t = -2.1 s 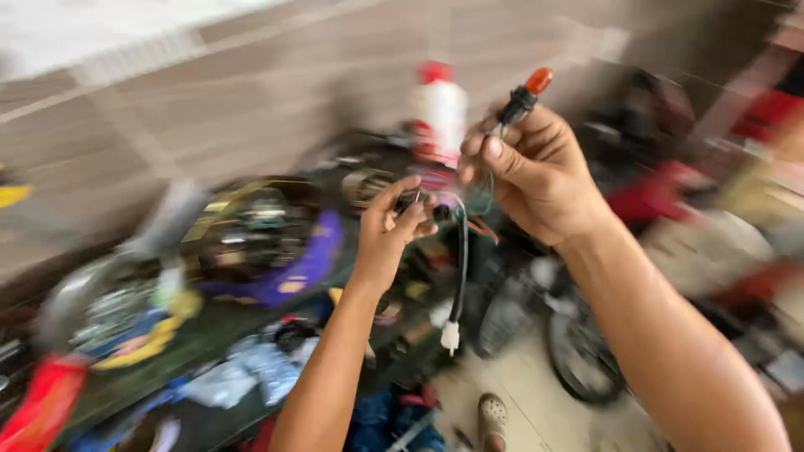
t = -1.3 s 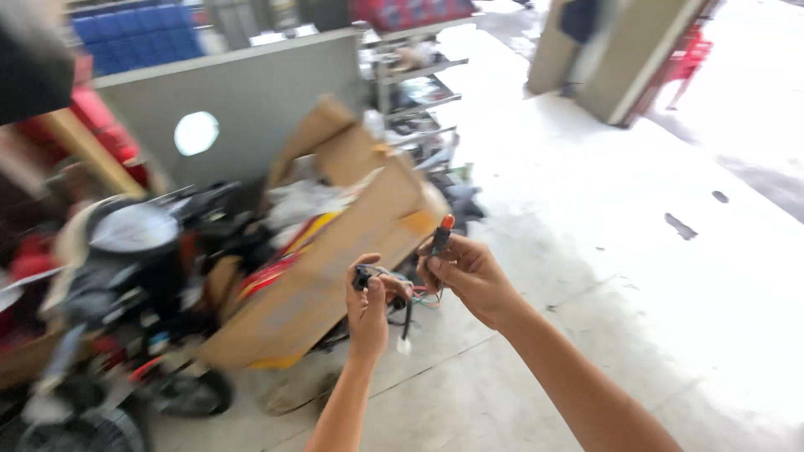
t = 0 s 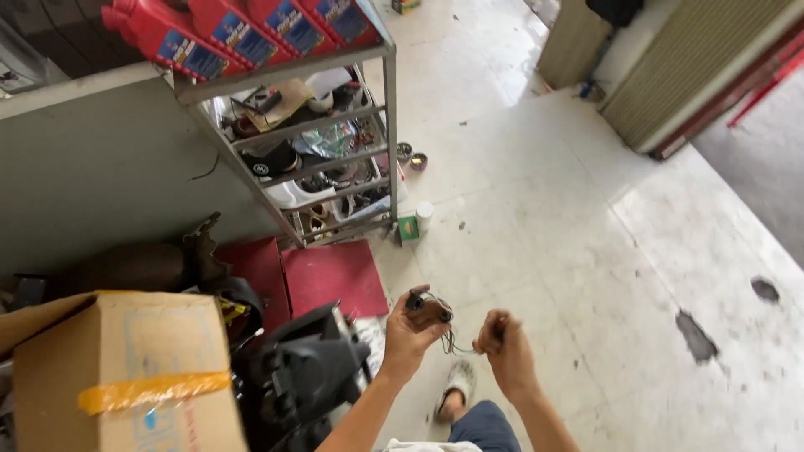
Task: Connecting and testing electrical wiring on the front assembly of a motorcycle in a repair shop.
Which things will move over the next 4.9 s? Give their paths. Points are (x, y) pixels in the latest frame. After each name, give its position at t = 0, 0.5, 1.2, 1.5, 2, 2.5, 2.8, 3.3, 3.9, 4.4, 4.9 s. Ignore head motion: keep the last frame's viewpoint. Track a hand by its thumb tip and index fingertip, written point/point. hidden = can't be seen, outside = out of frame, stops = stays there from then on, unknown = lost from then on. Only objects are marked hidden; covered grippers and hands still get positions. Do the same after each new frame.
wiring harness with orange bulbs and white plug: (448, 329) (486, 175) (535, 89) (539, 76) outside outside outside outside outside outside outside
left hand: (449, 325)/(430, 291) (478, 167)/(477, 157) (378, 133)/(372, 137) (375, 129)/(374, 134) unknown
right hand: (511, 311)/(489, 331) (488, 181)/(492, 178) (535, 90)/(542, 84) (538, 73)/(543, 71) outside outside outside outside outside outside outside

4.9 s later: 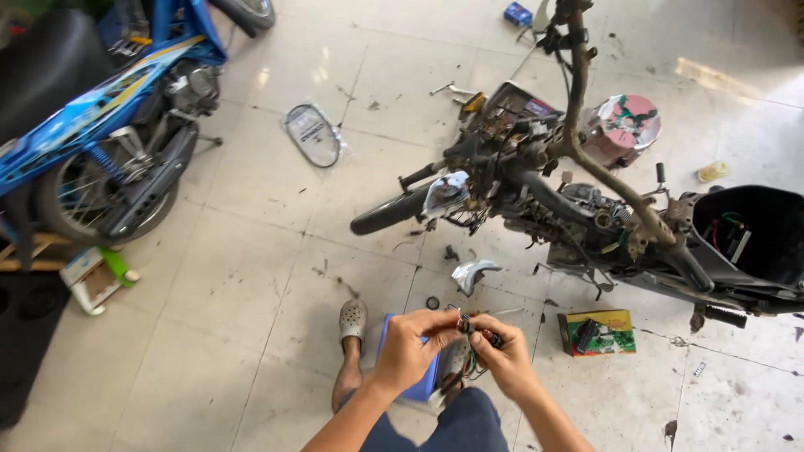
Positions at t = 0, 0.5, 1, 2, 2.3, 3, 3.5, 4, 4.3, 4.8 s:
wiring harness with orange bulbs and white plug: (470, 334) (460, 258) (460, 259) (458, 253) (465, 249) (462, 255) (463, 250) (485, 255) (483, 258) (462, 257)
left hand: (458, 334)/(460, 313) (455, 260)/(462, 257) (455, 255)/(465, 249) (457, 252)/(455, 251) (461, 248)/(464, 245) (460, 253)/(466, 247) (459, 247)/(462, 247) (458, 242)/(461, 244) (460, 262)/(469, 258) (463, 256)/(462, 260)
right hand: (473, 335)/(465, 329) (464, 259)/(465, 251) (466, 268)/(471, 260) (460, 261)/(457, 265) (469, 256)/(468, 263) (467, 254)/(464, 258) (477, 253)/(475, 258) (503, 257)/(497, 263) (485, 260)/(482, 265) (495, 268)/(499, 264)

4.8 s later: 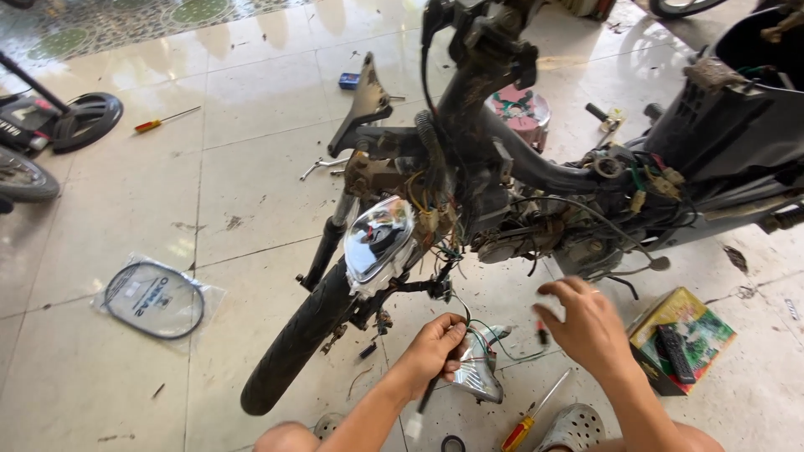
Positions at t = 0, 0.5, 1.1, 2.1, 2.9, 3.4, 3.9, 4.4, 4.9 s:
wiring harness with orange bulbs and white plug: (465, 329) (475, 357) (525, 343) (501, 335) (514, 371) (474, 372) (445, 321) (475, 302) (474, 302)
speedometer cluster: (379, 242) (379, 242) (379, 242) (379, 242) (389, 233) (399, 229) (384, 237) (383, 241) (369, 244)
left hand: (464, 326)/(467, 333) (474, 349)/(467, 364) (394, 317)/(362, 305) (399, 330)/(381, 302) (390, 281)/(395, 270) (398, 285)/(405, 268) (388, 286)/(387, 293) (390, 284)/(394, 288) (373, 286)/(383, 282)
right hand: (532, 312)/(533, 300) (481, 378)/(468, 355) (519, 322)/(504, 320) (498, 330)/(489, 328) (499, 343)/(496, 345) (458, 336)/(452, 335) (416, 298)/(412, 274) (416, 282)/(412, 272) (415, 288)/(400, 278)

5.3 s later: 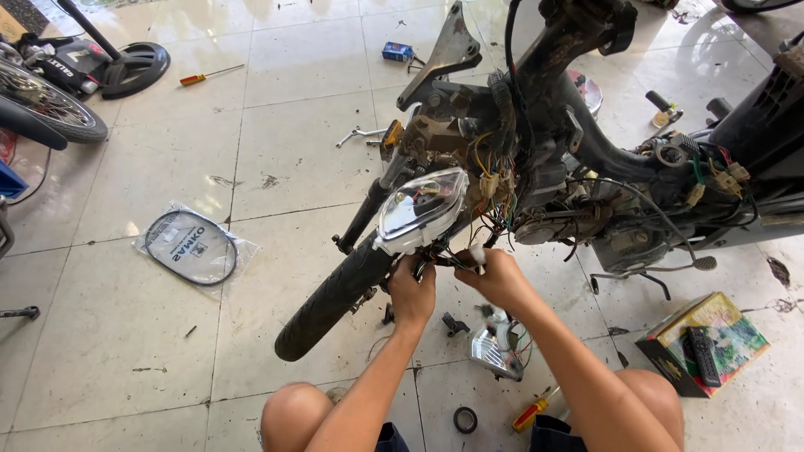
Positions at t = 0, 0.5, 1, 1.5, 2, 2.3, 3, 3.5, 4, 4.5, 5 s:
wiring harness with orange bulbs and white plug: (492, 299) (496, 324) (482, 286) (507, 287) (489, 295) (492, 300) (510, 286) (509, 323) (485, 317) (482, 313) (468, 308)
left hand: (424, 261)/(423, 252) (460, 264)/(460, 260) (460, 253)/(457, 258) (467, 256)/(459, 262) (465, 256)/(459, 263) (466, 258)/(461, 263) (463, 255)/(461, 260) (476, 264)/(473, 264) (471, 269)/(462, 264) stops
right hand: (455, 277)/(459, 268) (473, 274)/(477, 256) (484, 280)/(477, 269) (481, 278)/(486, 267) (494, 292)/(485, 283) (495, 299)/(487, 291) (489, 280)/(485, 268) (492, 276)/(483, 270) (482, 294)/(475, 285) (479, 307)/(477, 292) (470, 297)/(476, 253)

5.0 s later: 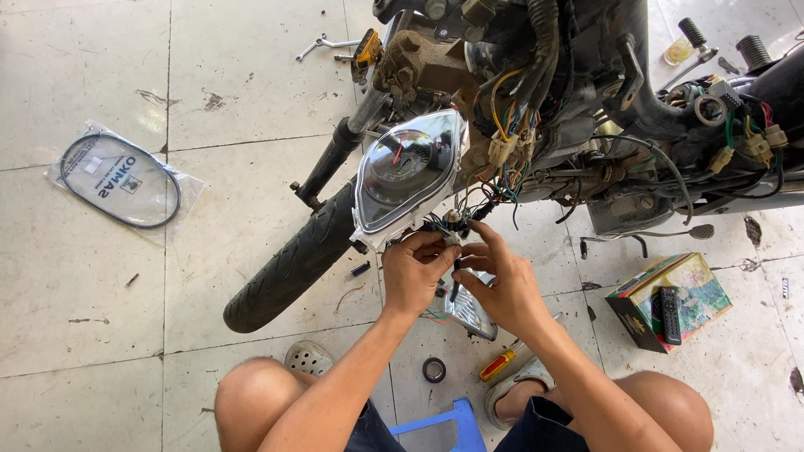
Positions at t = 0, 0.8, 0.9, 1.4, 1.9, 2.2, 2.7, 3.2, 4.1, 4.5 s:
wiring harness with orange bulbs and white plug: (454, 289) (450, 296) (450, 297) (448, 302) (454, 303) (458, 338) (502, 334) (519, 326) (511, 312) (494, 306)
left hand: (463, 248)/(447, 238) (459, 243)/(453, 231) (459, 243)/(455, 232) (451, 240)/(449, 238) (451, 229)/(448, 227) (449, 229)/(452, 234) (518, 351)/(522, 326) (509, 324)/(519, 310) (486, 328)/(492, 297) (522, 341)/(503, 293)
right hand: (456, 277)/(468, 224) (456, 272)/(456, 231) (456, 270)/(455, 232) (454, 262)/(456, 231) (456, 329)/(458, 266) (469, 364)/(478, 364) (536, 319)/(529, 315) (584, 305)/(569, 256) (551, 286)/(544, 258) (509, 307)/(504, 278)

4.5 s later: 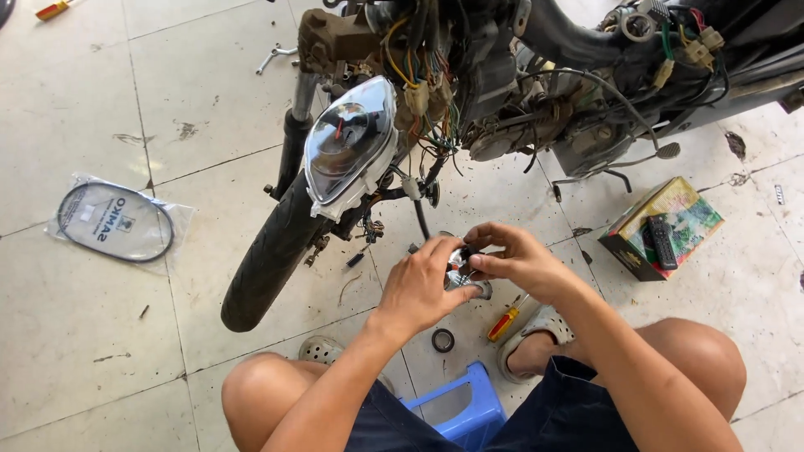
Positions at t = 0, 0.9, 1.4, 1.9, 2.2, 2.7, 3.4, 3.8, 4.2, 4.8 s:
wiring harness with orange bulbs and white plug: (455, 261) (435, 254) (434, 240) (425, 265) (419, 259) (426, 265) (441, 262) (441, 251) (405, 247) (409, 243)
clear headlight unit: (467, 276) (468, 259) (522, 263) (516, 316) (509, 325) (522, 326) (537, 313) (526, 304) (481, 302) (452, 295)
left hand: (481, 286)/(460, 246) (470, 284)/(471, 258) (443, 255)/(461, 229) (489, 295)/(501, 256) (495, 304)/(503, 276) (510, 386)/(508, 276) (520, 336)/(516, 270) (504, 324)/(515, 260) (483, 335)/(462, 284) (449, 295)/(438, 277)
right hand: (469, 259)/(463, 235) (451, 283)/(468, 278) (578, 285)/(576, 284) (609, 321)/(574, 318) (602, 330)/(566, 323) (586, 356)/(565, 311) (583, 357)/(563, 318) (569, 343)/(546, 292) (509, 228)/(513, 198) (480, 271)/(453, 277)

